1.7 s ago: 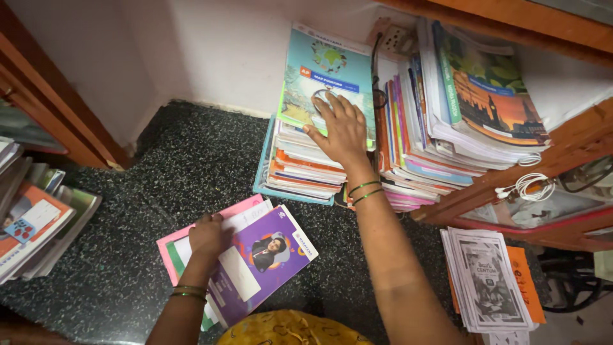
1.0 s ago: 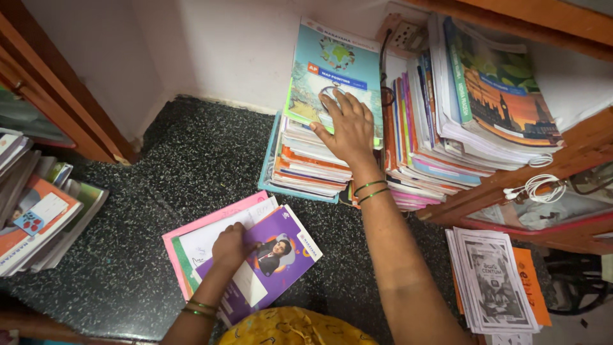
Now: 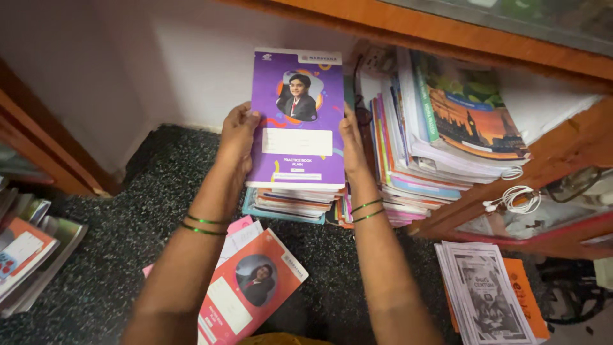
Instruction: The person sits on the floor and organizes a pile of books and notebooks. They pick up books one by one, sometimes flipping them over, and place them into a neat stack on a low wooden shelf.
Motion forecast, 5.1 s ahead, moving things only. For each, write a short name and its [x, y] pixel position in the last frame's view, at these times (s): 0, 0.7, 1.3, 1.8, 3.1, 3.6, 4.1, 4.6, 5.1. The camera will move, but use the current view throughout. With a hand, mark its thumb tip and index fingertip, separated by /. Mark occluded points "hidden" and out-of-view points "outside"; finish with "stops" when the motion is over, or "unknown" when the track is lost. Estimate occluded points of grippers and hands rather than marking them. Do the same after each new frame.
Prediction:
purple practice notebook: [297, 117] [308, 124] [318, 103] [317, 102] [317, 102] [317, 102] [317, 102] [317, 102] hidden
orange-red practice notebook: [247, 289] [247, 289] [247, 289] [249, 290] [243, 206] [295, 124] [308, 121] [308, 113] [313, 100]
left hand: [259, 110]/[258, 101] [298, 185]/[287, 157] [305, 153]/[296, 130] [245, 249]/[242, 237] [197, 183]/[203, 182] [254, 122]/[256, 104] [280, 109]/[275, 84] [300, 175]/[291, 145] [307, 154]/[295, 127]
right hand: [343, 122]/[342, 99] [342, 125]/[349, 105] [301, 139]/[305, 114] [301, 135]/[306, 112] [303, 140]/[310, 112] [337, 120]/[341, 106] [339, 129]/[353, 100] [340, 128]/[353, 101] [337, 127]/[341, 111]

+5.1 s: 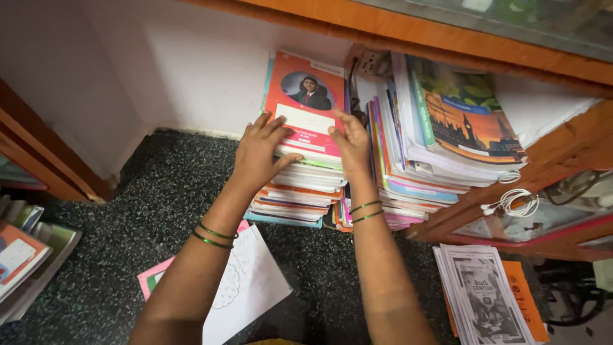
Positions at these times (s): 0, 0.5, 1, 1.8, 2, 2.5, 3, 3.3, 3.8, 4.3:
white workbook with tree drawing: [236, 285] [236, 285] [236, 285] [221, 290] [218, 290] [212, 290] [201, 265] [196, 255] [194, 252] [169, 236]
left hand: [301, 158]/[289, 130] [224, 245]/[217, 233] [232, 266]/[219, 238] [259, 313]/[256, 293] [255, 302]/[250, 303] [220, 264]/[219, 260] [252, 261]/[256, 245] [252, 306]/[256, 276] [231, 266]/[231, 266] [158, 230]/[162, 226]
right hand: [331, 130]/[335, 114] [319, 134]/[321, 124] stops

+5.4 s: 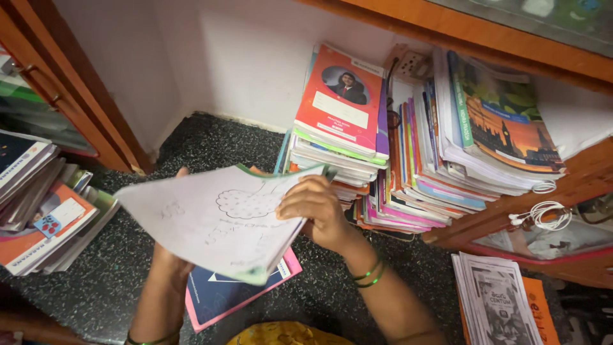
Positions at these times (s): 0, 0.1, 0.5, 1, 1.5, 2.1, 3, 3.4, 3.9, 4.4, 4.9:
white workbook with tree drawing: [230, 218] [242, 218] [315, 187] [349, 101] [359, 90] [356, 92] [353, 100] stops
blue High School Diary: [233, 284] [233, 284] [233, 284] [233, 284] [233, 284] [233, 284] [238, 275] [246, 284] [246, 286] [248, 283] [269, 236]
pink Byte Code book: [245, 292] [245, 292] [245, 292] [245, 292] [245, 292] [245, 292] [245, 292] [242, 273] [239, 283] stops
left hand: [179, 194]/[188, 175] [171, 191]/[194, 170] [231, 208]/[233, 145] [291, 111]/[284, 66] [291, 81]/[292, 78] [303, 131]/[301, 113] [246, 254]/[226, 222] [246, 261]/[220, 240] [252, 271]/[227, 251] [246, 261]/[235, 252] [237, 220]/[227, 213]
right hand: [285, 212]/[283, 217] [298, 206]/[292, 216] [351, 189]/[351, 188] [380, 138]/[374, 122] [342, 154]/[359, 132] [334, 140]/[354, 117] [336, 131]/[350, 112] [339, 132]/[352, 113] [340, 132]/[352, 114] [335, 144]/[353, 120] [324, 253]/[310, 229]

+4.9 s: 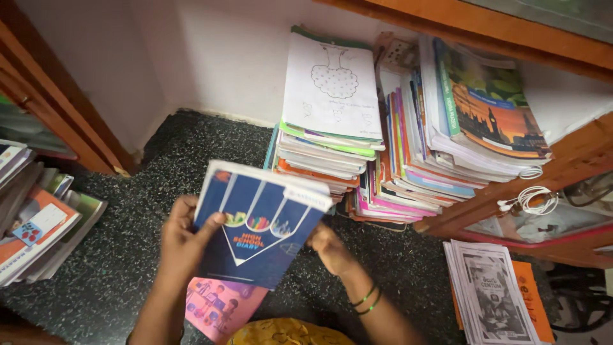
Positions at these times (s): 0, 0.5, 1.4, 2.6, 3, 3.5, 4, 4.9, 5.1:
blue High School Diary: [254, 228] [302, 153] [344, 76] [340, 77] [340, 77] [340, 77] [340, 77] [340, 77] hidden
pink Byte Code book: [222, 299] [222, 299] [222, 299] [231, 269] [232, 272] [236, 274] [241, 238] [315, 149] [337, 104]
left hand: [221, 214]/[210, 208] [273, 179]/[248, 140] [317, 126]/[300, 94] [236, 229]/[213, 214] [236, 248]/[214, 232] [228, 239]/[217, 239] [205, 217]/[205, 221] [287, 169]/[260, 129] [319, 169]/[283, 109]
right hand: [313, 243]/[298, 219] [342, 191]/[339, 181] [387, 113]/[398, 92] [322, 104]/[332, 85] [323, 102]/[333, 85] [324, 102]/[334, 87] [319, 117]/[328, 102] [356, 205]/[360, 188] [383, 155]/[383, 142]

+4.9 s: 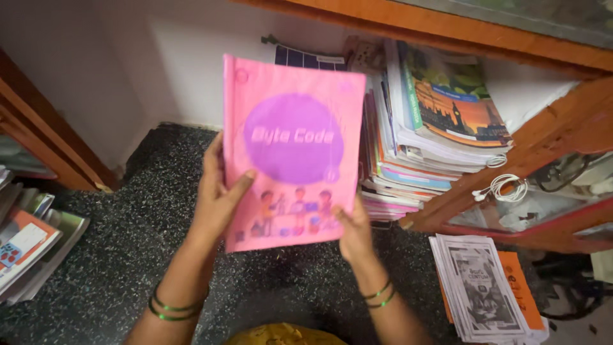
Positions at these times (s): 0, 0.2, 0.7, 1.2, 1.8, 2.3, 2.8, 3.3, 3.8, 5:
pink Byte Code book: [291, 153] [311, 109] [315, 95] [314, 90] [322, 78] stops
pile of assorted books: [27, 241] [27, 241] [27, 241] [27, 241] [27, 241] [27, 241] [27, 241] outside outside [45, 274]
left hand: [255, 173]/[228, 137] [289, 171]/[250, 117] [288, 139]/[260, 103] [286, 134]/[261, 102] [190, 288]/[185, 275] [157, 317]/[152, 311] [22, 316]/[22, 317] outside outside outside
right hand: [332, 205]/[335, 188] [354, 155]/[354, 143] [329, 129]/[344, 113] [318, 118]/[326, 100] [313, 111]/[322, 96] [317, 122]/[318, 110] [158, 161]/[166, 138] [27, 237]/[35, 215] [26, 233]/[43, 192] [140, 243]/[137, 212]

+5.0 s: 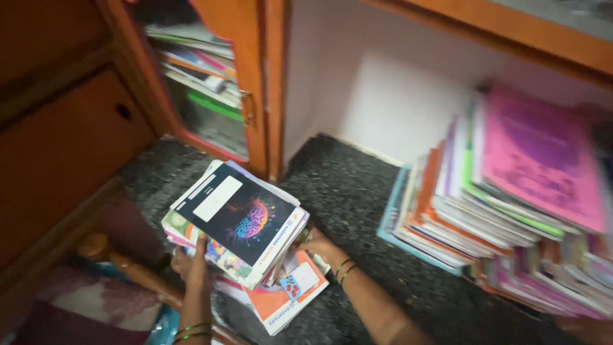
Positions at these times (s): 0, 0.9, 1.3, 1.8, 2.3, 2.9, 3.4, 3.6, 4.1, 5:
pile of assorted books: [247, 257] [422, 342] outside outside stops
black notebook with colorful brain: [236, 213] [377, 261] [437, 278] [438, 299] [450, 318] [457, 325] [459, 327] [459, 334] [450, 334] [501, 264]
left hand: [205, 236]/[178, 244] [362, 304]/[320, 295] outside/[377, 316] [390, 304]/[383, 287] [438, 331]/[421, 285] [444, 327]/[427, 275] [425, 312]/[428, 279] [428, 310]/[424, 270] [413, 298]/[412, 287] [457, 281]/[453, 265]
right hand: [295, 249]/[297, 220] [450, 318]/[442, 286] [524, 341]/[521, 312] outside/[539, 339] [535, 343]/[528, 327] outside/[546, 323] outside/[531, 335] outside/[543, 337] outside [539, 338]/[551, 302]

